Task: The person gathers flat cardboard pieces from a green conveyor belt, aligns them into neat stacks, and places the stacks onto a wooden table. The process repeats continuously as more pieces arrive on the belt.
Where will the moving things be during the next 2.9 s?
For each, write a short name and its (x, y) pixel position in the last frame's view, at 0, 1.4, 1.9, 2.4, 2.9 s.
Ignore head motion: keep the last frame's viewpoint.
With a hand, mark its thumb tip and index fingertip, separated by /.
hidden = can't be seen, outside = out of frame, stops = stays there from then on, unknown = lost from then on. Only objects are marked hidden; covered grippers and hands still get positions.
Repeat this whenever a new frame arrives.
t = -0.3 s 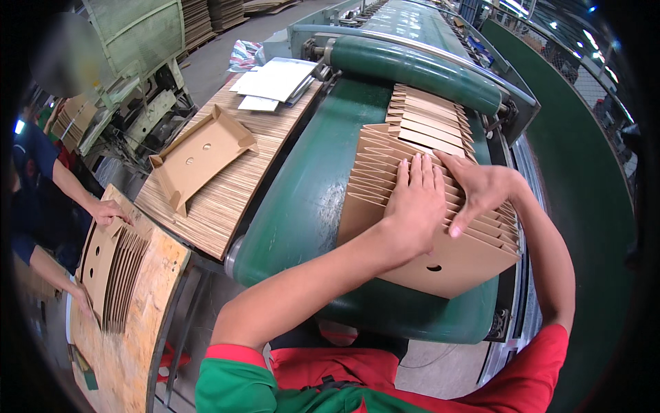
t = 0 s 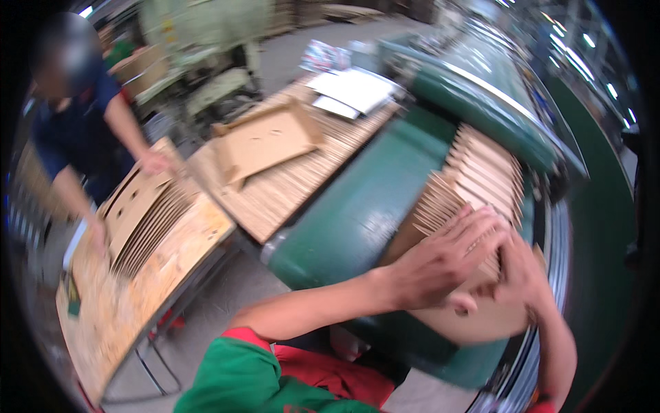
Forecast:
stack of flat brown cardboard pieces with two holes: (464, 266) (231, 299) (90, 163) (100, 172) (86, 159)
left hand: (459, 285)/(482, 213) (189, 269)/(111, 195) (98, 232)/(73, 215) (98, 216)/(83, 209) (81, 210)/(63, 203)
right hand: (477, 290)/(494, 219) (283, 253)/(280, 191) (131, 134)/(142, 133) (121, 168)/(140, 166) (108, 157)/(131, 157)

